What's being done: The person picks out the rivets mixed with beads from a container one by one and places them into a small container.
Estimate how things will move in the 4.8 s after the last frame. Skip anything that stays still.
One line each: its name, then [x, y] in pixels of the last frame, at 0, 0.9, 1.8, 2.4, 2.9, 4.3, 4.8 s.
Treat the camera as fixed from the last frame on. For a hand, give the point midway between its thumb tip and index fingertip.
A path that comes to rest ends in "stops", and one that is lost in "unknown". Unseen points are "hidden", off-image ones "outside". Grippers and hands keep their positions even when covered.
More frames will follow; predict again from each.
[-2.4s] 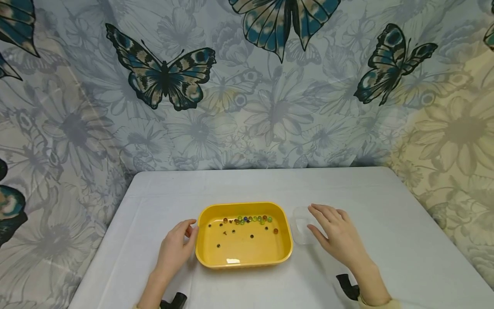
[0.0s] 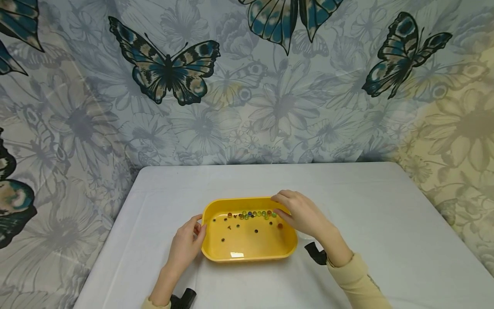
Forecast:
right hand: [279, 209] [271, 211] [263, 215] [260, 220] [261, 222] [263, 229] [265, 229]

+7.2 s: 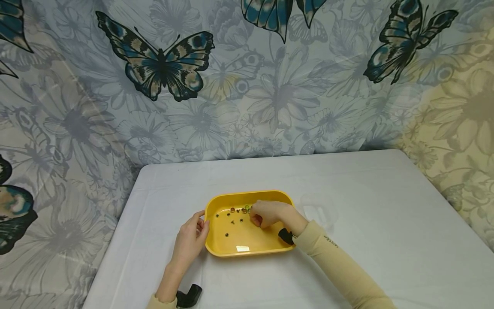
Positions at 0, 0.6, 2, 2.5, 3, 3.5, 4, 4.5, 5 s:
right hand: [270, 224] [269, 223] [269, 219] [270, 217] [271, 217] [274, 214] [278, 211] [283, 209] [291, 208]

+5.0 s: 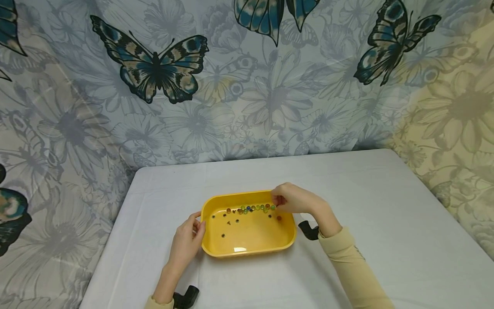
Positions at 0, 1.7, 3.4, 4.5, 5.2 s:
right hand: [285, 207] [306, 206] [313, 206] [306, 204] [299, 202]

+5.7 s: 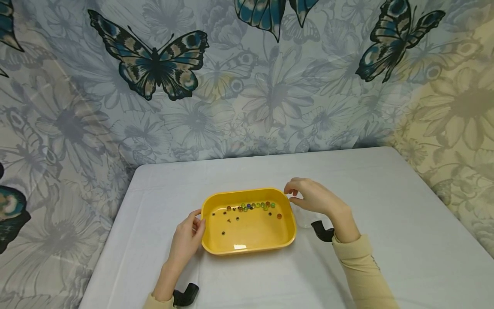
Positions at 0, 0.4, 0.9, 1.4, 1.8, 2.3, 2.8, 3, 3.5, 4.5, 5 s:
right hand: [295, 200] [290, 200] [284, 202] [279, 203] [275, 205] [271, 205] [269, 205] [268, 206] [269, 207] [272, 210] [274, 211]

